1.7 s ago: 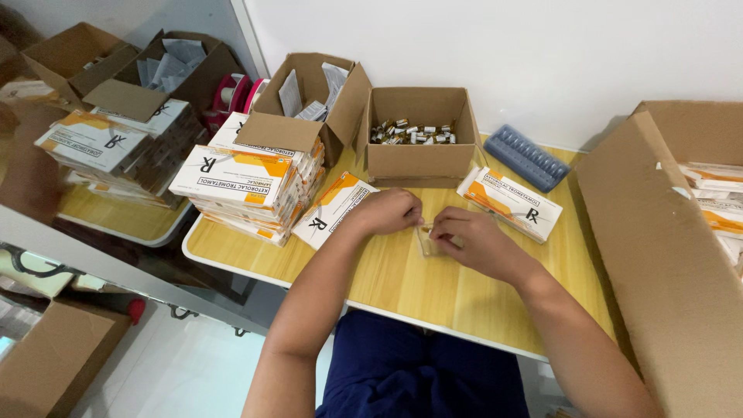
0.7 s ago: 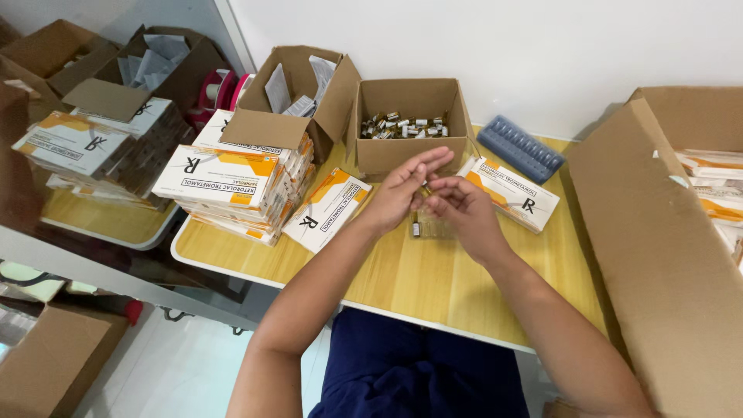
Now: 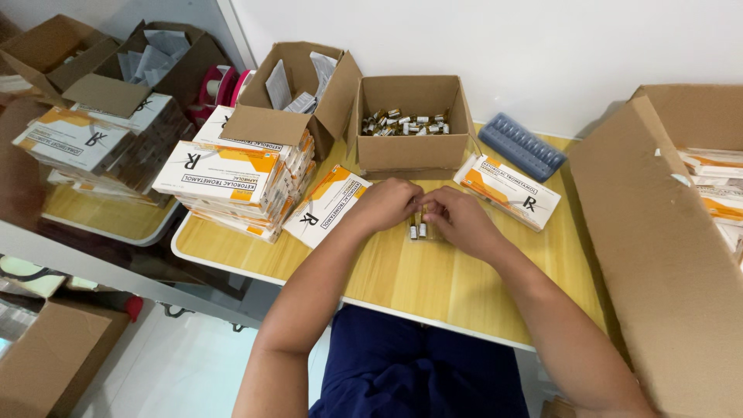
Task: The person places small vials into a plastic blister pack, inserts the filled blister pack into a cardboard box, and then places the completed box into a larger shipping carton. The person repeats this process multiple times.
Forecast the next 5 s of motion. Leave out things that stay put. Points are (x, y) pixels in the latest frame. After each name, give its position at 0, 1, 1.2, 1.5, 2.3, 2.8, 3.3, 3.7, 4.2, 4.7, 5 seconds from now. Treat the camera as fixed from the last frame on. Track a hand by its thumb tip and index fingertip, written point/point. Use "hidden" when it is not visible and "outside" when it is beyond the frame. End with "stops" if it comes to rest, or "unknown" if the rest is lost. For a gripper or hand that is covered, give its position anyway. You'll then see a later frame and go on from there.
clear plastic blister tray: (441, 226) (438, 230) (440, 229) (442, 230) (437, 232) (421, 230) (426, 228) (431, 227) (438, 224) (445, 223) (436, 219)
small amber vial: hidden hidden hidden hidden (421, 207) (410, 213) (415, 210) (416, 209) (416, 207) (420, 218) (422, 225)
left hand: (416, 208)/(416, 204) (395, 136)/(396, 132) (396, 129)/(396, 125) (390, 100)/(394, 99) (410, 187)/(408, 183) (403, 196)/(405, 188) (408, 193)/(409, 186) (408, 193)/(410, 185) (408, 192)/(410, 184) (428, 199)/(435, 186) (422, 216)/(417, 199)
right hand: (425, 219)/(422, 207) (429, 215)/(431, 209) (430, 215)/(433, 208) (438, 205)/(442, 201) (435, 216)/(437, 214) (426, 240)/(420, 231) (419, 235)/(424, 228) (421, 229)/(427, 225) (431, 220)/(425, 217) (447, 205)/(453, 200) (440, 211)/(445, 206)

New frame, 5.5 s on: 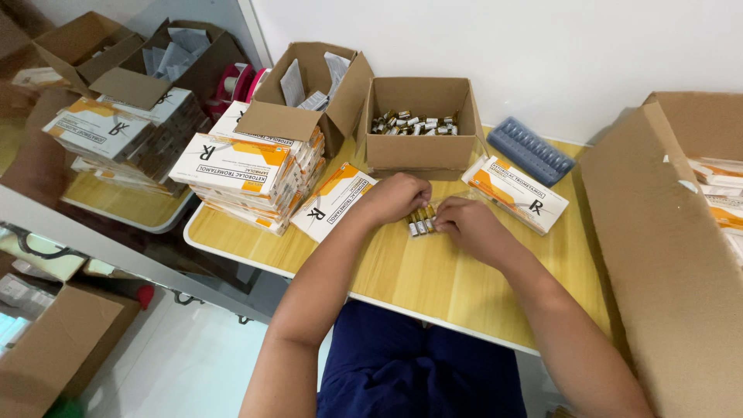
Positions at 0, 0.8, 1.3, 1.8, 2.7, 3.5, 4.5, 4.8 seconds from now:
clear plastic blister tray: (437, 218) (447, 209) (450, 212) (450, 212) (443, 221) (442, 218) (459, 223) (442, 221)
small amber vial: hidden hidden (484, 175) (459, 193) (442, 224) stops
small amber vial: hidden hidden hidden hidden hidden hidden (468, 195) (454, 218)
left hand: (422, 203)/(422, 200) (414, 134)/(417, 132) (450, 109)/(450, 107) (448, 130)/(445, 120) (397, 132)/(396, 128) (397, 129)/(397, 126) (464, 209)/(467, 191) (437, 230)/(439, 203)
right hand: (440, 229)/(437, 225) (448, 203)/(449, 200) (468, 183)/(475, 160) (468, 183)/(464, 183) (445, 231)/(443, 217) (436, 229)/(444, 218) (471, 180)/(473, 178) (452, 203)/(456, 197)

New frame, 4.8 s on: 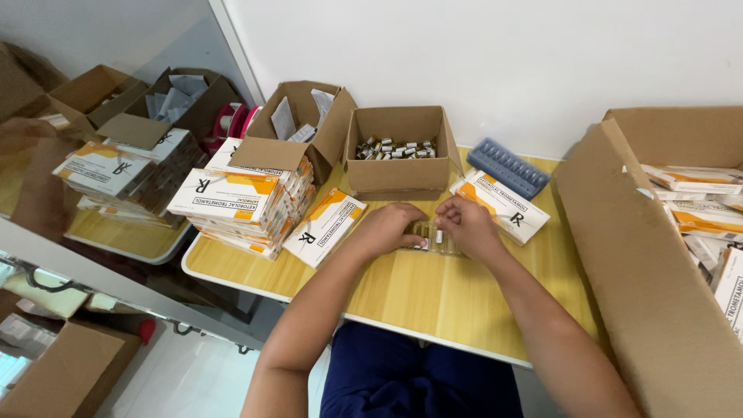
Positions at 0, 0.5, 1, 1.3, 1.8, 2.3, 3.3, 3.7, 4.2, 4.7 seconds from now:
small amber vial: hidden hidden hidden hidden (446, 184) (443, 236) stops
small amber vial: hidden hidden hidden hidden hidden hidden hidden hidden (452, 162) (453, 238)
small amber vial: hidden hidden hidden hidden hidden hidden hidden hidden (436, 181) (437, 201)
left hand: (423, 247)/(423, 221) (423, 227)/(424, 205) (385, 161)/(392, 158) (389, 155)/(394, 151) (449, 175)/(447, 177) (422, 223)/(421, 210) (393, 161)/(399, 148) (391, 145)/(390, 142) (444, 182)/(449, 179) (450, 200)/(450, 199)
right hand: (437, 221)/(441, 215) (428, 244)/(430, 237) (435, 218)/(442, 216) (436, 214)/(443, 213) (446, 196)/(453, 179) (452, 238)/(438, 236) (440, 227)/(441, 221) (446, 225)/(446, 221) (456, 193)/(457, 178) (460, 226)/(459, 226)

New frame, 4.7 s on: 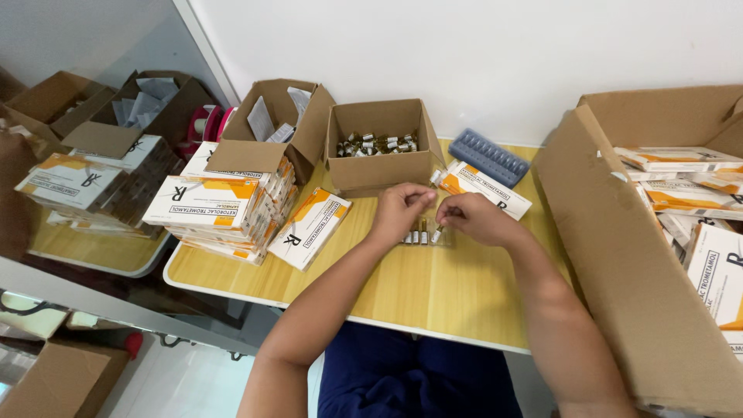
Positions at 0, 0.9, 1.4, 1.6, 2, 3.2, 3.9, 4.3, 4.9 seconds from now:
small amber vial: (419, 197) (444, 187) (441, 227) (439, 228) hidden (442, 230) stops
left hand: (433, 195)/(432, 194) (436, 204)/(436, 203) (431, 223)/(431, 210) (430, 224)/(433, 213) (433, 203)/(434, 195) (359, 133)/(362, 132) (399, 139)/(402, 134) (369, 149)/(366, 142) (444, 170)/(444, 172)
right hand: (444, 221)/(443, 221) (445, 190)/(449, 180) (442, 219)/(451, 215) (439, 226)/(448, 222) (447, 228)/(446, 227) (438, 213)/(445, 209) (441, 188)/(443, 177) (437, 194)/(439, 187) (447, 181)/(445, 171)

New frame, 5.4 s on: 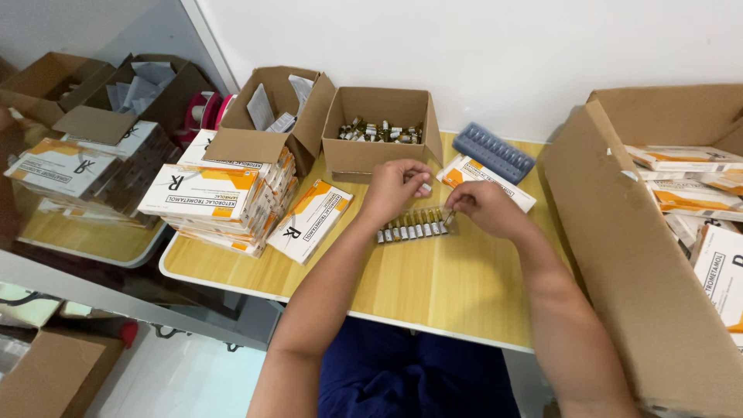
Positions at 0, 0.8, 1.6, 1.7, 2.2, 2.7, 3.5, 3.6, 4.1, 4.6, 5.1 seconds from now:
clear plastic blister tray: (414, 226) (413, 228) (422, 230) (421, 231) (411, 222) (410, 221) (409, 226) (409, 226) (415, 221) (429, 213) (408, 243)
small amber vial: (380, 236) (380, 236) (380, 236) (380, 236) (380, 236) (380, 236) (375, 233) (376, 231) (383, 221) (396, 209) (377, 251)
small amber vial: (388, 233) (388, 233) (388, 233) (388, 233) (388, 233) (388, 233) (383, 233) (383, 229) (391, 222) (405, 210) (385, 250)
small amber vial: (396, 231) (396, 231) (396, 231) (396, 231) (396, 231) (396, 231) (390, 231) (390, 228) (398, 222) (412, 211) (393, 248)
small amber vial: (404, 230) (404, 230) (404, 230) (404, 230) (404, 230) (404, 230) (399, 231) (399, 229) (407, 224) (420, 214) (402, 248)
small amber vial: (411, 229) (411, 229) (411, 229) (411, 229) (411, 229) (411, 229) (406, 230) (406, 229) (414, 224) (429, 214) (409, 248)
small amber vial: (419, 228) (419, 228) (419, 228) (419, 228) (419, 228) (419, 228) (415, 230) (415, 230) (421, 227) (436, 217) (418, 248)
small amber vial: (426, 226) (426, 226) (426, 226) (426, 226) (426, 226) (426, 226) (422, 230) (424, 229) (430, 227) (444, 218) (426, 248)
small amber vial: (434, 225) (434, 225) (434, 225) (434, 225) (434, 225) (434, 225) (431, 229) (431, 230) (438, 228) (453, 220) (434, 247)
small amber vial: (442, 224) (442, 224) (442, 224) (442, 224) (442, 224) (442, 224) (438, 229) (438, 231) (445, 228) (460, 220) (441, 246)
folded white paper leaflet: hidden hidden hidden hidden hidden (275, 53) (351, 200) (363, 212) (352, 230) (380, 252) (379, 269)
left hand: (427, 176)/(430, 171) (385, 137)/(371, 129) (445, 249)/(431, 193) (446, 250)/(431, 193) (276, 83)/(263, 76) (246, 50)/(249, 48) (338, 182)/(340, 177) (341, 202)/(341, 198) (342, 215)/(334, 212) (385, 270)/(379, 253) (341, 262)/(319, 243)
right hand: (456, 208)/(451, 207) (455, 214)/(446, 216) (447, 229)/(438, 213) (446, 229)/(439, 212) (443, 223)/(443, 203) (440, 221)/(441, 206) (417, 248)/(411, 206) (419, 248)/(415, 206) (425, 242)/(425, 202) (438, 235)/(442, 198) (424, 266)/(416, 226)

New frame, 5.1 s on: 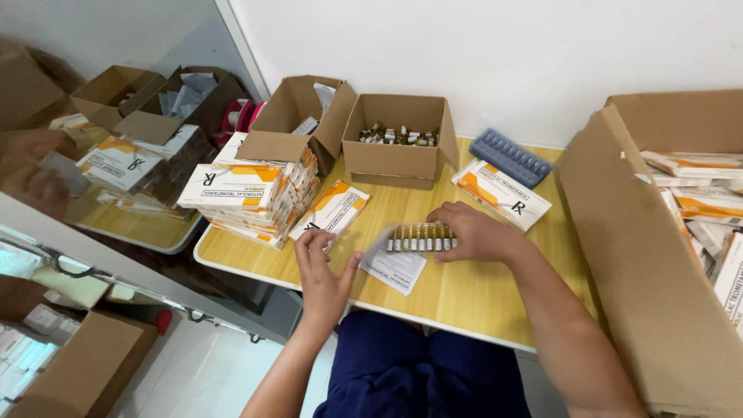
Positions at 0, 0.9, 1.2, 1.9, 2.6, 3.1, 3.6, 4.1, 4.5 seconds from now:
clear plastic blister tray: (423, 238) (426, 255) hidden hidden (472, 233) stops
small amber vial: (430, 242) hidden hidden hidden hidden hidden hidden hidden (457, 233)
small amber vial: (438, 242) hidden hidden hidden hidden hidden hidden hidden (465, 234)
small amber vial: (446, 242) hidden hidden hidden hidden hidden hidden hidden (473, 235)
small amber vial: (454, 242) hidden hidden hidden (483, 234) stops
folded white paper leaflet: (394, 264) (409, 245) (415, 247) (437, 235) stops
white and orange medicine box: (331, 212) (331, 212) (335, 217) (383, 223) (393, 224) (395, 224) (399, 208) (344, 220) (325, 214)
left hand: (357, 255)/(337, 235) (405, 274)/(397, 241) (381, 239)/(365, 206) (391, 252)/(387, 191) (393, 249)/(388, 197) (394, 251)/(393, 202) (400, 234)/(387, 179) (366, 233)/(343, 204) (385, 222)/(360, 191)
right hand: (437, 262)/(431, 223) (430, 275)/(415, 224) (430, 271)/(415, 242) (426, 224)/(423, 210) (408, 242)/(403, 221) (406, 242)/(408, 224) (427, 211)/(424, 197) (429, 210)/(424, 191) (492, 207)/(515, 175)

